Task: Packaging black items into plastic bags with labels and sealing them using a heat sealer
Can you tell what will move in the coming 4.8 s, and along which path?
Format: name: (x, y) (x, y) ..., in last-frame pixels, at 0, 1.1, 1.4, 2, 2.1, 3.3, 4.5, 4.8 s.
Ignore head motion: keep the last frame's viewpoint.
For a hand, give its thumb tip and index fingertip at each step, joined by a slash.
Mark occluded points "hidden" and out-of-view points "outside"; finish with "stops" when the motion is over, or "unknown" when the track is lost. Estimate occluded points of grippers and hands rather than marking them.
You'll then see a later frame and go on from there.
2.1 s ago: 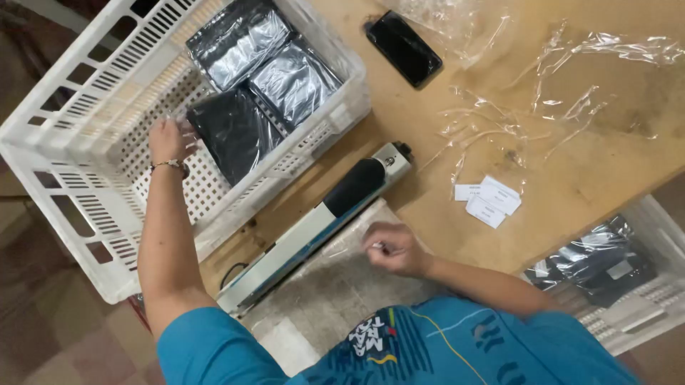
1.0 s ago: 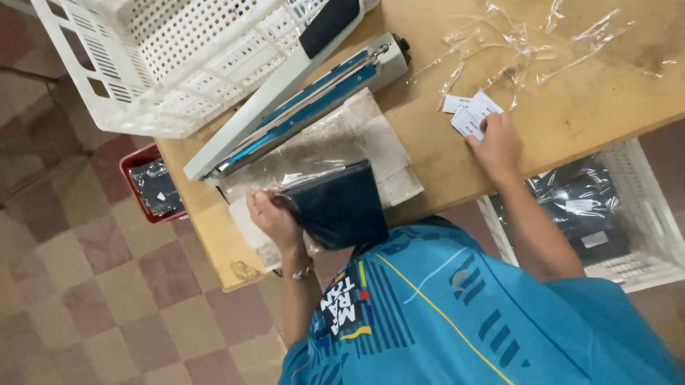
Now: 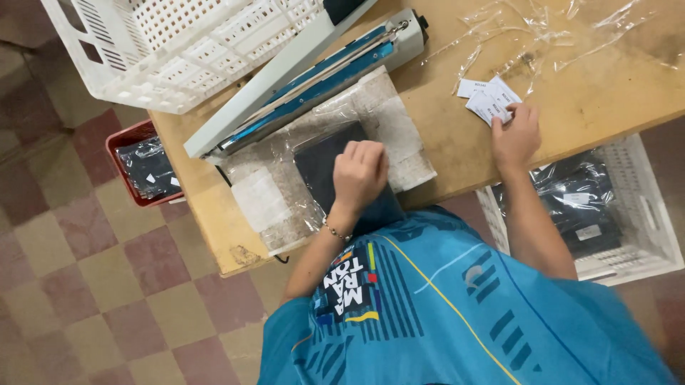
white paper label: hidden hidden hidden (489, 120) (489, 121) (489, 123) (505, 122) (504, 122)
left hand: (384, 155)/(381, 152) (464, 144)/(473, 120) (466, 127)/(474, 116) (469, 118)/(477, 115) (469, 117)/(476, 115) (479, 124)/(477, 112) (496, 135)/(502, 117) (500, 137)/(502, 118)
right hand: (494, 119)/(507, 112) (487, 129)/(500, 118) (489, 128)/(497, 120) (487, 131)/(498, 122) (487, 130)/(498, 123) (488, 130)/(502, 123) (506, 127)/(508, 118) (500, 130)/(507, 120)

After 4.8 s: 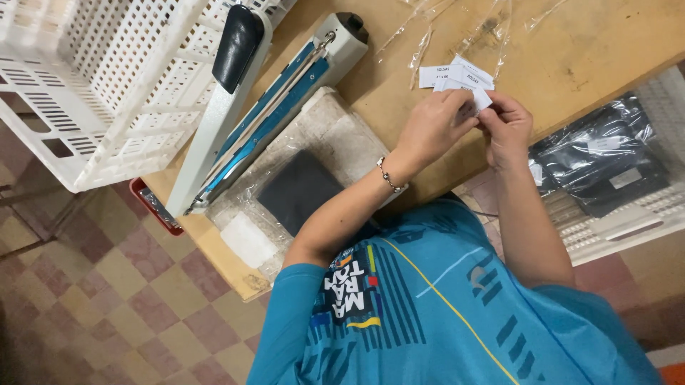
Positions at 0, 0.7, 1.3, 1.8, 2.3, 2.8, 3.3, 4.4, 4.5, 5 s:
black item in clear plastic bag: (306, 198) (306, 198) (321, 198) (323, 213) (326, 202) (301, 277) (323, 214) (328, 193) stops
white paper label: (478, 101) (464, 98) (328, 141) (301, 212) (316, 209) (333, 223) (351, 240) (356, 217) stops
left hand: (474, 121)/(471, 100) (443, 94)/(440, 92) (273, 181)/(248, 178) (273, 200)/(270, 194) (260, 199)/(250, 204) (238, 337)/(227, 337) (239, 218)/(237, 223) (231, 185)/(229, 179) (237, 186)/(229, 181) (241, 186)/(232, 179)
right hand: (477, 108)/(485, 93) (480, 81)/(488, 78) (337, 135)/(329, 126) (294, 181)/(291, 179) (308, 153)/(312, 144) (312, 283)/(321, 271) (298, 169)/(304, 167) (303, 123)/(296, 118) (299, 119)/(292, 116) (292, 123)/(289, 114)

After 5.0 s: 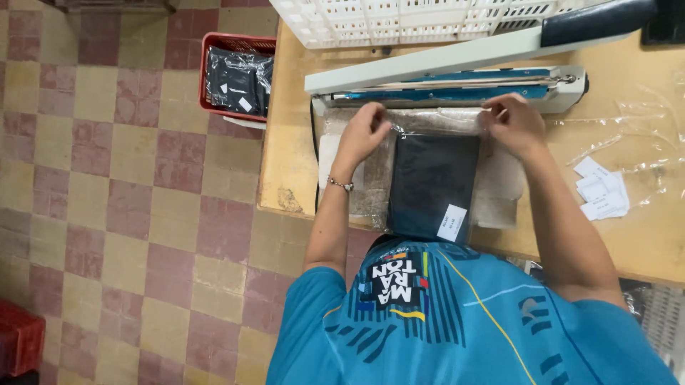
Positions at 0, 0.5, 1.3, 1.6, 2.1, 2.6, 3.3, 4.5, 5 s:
black item in clear plastic bag: (432, 187) (433, 184) (432, 186) (429, 181) (430, 179) (428, 162) (430, 149) stops
white paper label: (452, 222) (450, 228) (453, 220) (449, 216) (449, 213) (449, 194) (452, 179) stops
left hand: (388, 123)/(383, 111) (386, 133)/(385, 122) (389, 113)/(384, 118) (386, 105)/(382, 104) (381, 112)/(373, 102) (377, 107)/(369, 106) (413, 109)/(408, 101) (471, 141)/(463, 101) (469, 141)/(462, 101)
right hand: (479, 115)/(480, 107) (383, 193)/(384, 171) (482, 124)/(491, 121) (481, 118)/(486, 119) (483, 114)/(486, 114) (486, 92)/(489, 95) (490, 82)/(497, 95) (447, 38)/(465, 46) (444, 63)/(468, 60)

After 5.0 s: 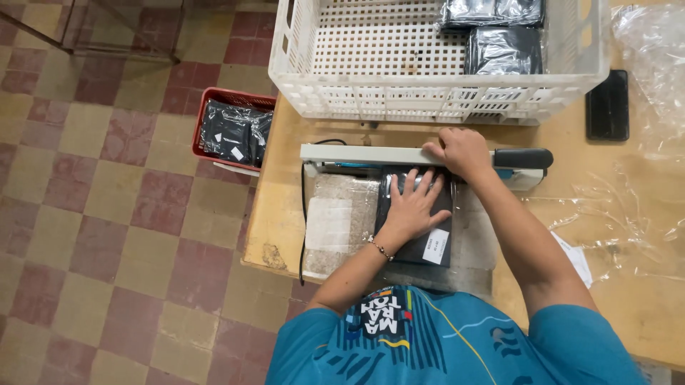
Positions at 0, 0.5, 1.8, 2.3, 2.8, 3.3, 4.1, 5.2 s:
left hand: (448, 214)/(441, 179) (447, 216)/(442, 181) (397, 197)/(390, 201) (399, 201)/(395, 198) (404, 200)/(399, 198) (401, 201)/(398, 196) (400, 198)/(397, 195) (404, 195)/(402, 193)

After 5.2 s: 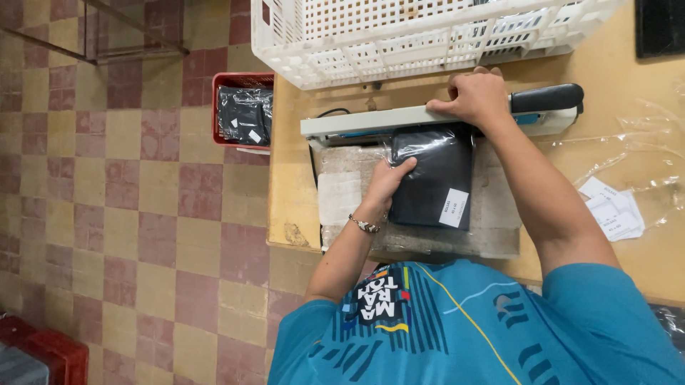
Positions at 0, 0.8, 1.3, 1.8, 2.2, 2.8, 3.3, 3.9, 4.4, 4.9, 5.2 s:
black item in clear plastic bag: (431, 179) (426, 180) (413, 195) (448, 224) (485, 248) (635, 346) hidden hidden hidden (647, 316) (647, 316)
black item in clear plastic bag: hidden hidden hidden hidden outside outside outside outside outside (422, 168) (430, 221)
white paper label: (454, 207) (445, 208) (419, 232) (453, 265) (527, 311) (610, 363) hidden hidden hidden (620, 320) (620, 320)
left hand: (416, 158)/(414, 156) (408, 160)/(406, 154) (396, 181)/(392, 171) (430, 230)/(426, 203) (441, 202)/(444, 205) (486, 208)/(485, 217) (438, 19)/(439, 29) outside outside (386, 65)/(402, 92) (395, 161)/(398, 170)
right hand: (426, 106)/(454, 96) (428, 106)/(457, 95) (430, 104)/(458, 94) (526, 206)/(527, 177) (506, 279)/(524, 270) (649, 365)/(658, 368) (579, 285)/(584, 288) (464, 191)/(461, 189) (473, 187)/(470, 188) (428, 194)/(466, 130) (452, 206)/(470, 182)

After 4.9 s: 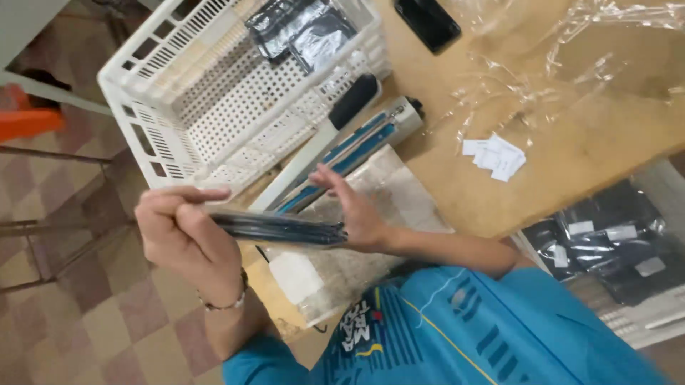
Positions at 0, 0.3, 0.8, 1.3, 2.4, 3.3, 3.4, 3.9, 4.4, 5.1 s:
black item in clear plastic bag: (278, 230) (364, 250) (368, 243) (379, 245) (365, 242) (365, 242) (365, 242) (369, 245) (363, 258) (366, 323)
white paper label: hidden (509, 164) (508, 162) (500, 159) (476, 204) (391, 219) (377, 222) (328, 185) (339, 255) hidden
left hand: (166, 196)/(197, 202) (299, 223)/(305, 228) (304, 213)/(298, 213) (349, 225)/(345, 221) (479, 214)/(468, 199) (399, 227)/(399, 225) (391, 229)/(391, 226) (336, 201)/(324, 200) (326, 215)/(323, 213) (295, 374)/(292, 382)
right hand: (320, 238)/(321, 174) (374, 226)/(378, 198) (507, 162)/(520, 142) (511, 159)/(517, 157) (480, 202)/(488, 183) (416, 189)/(417, 184) (403, 191)/(401, 185) (355, 160)/(350, 159) (336, 213)/(362, 214) (420, 279)/(420, 274)

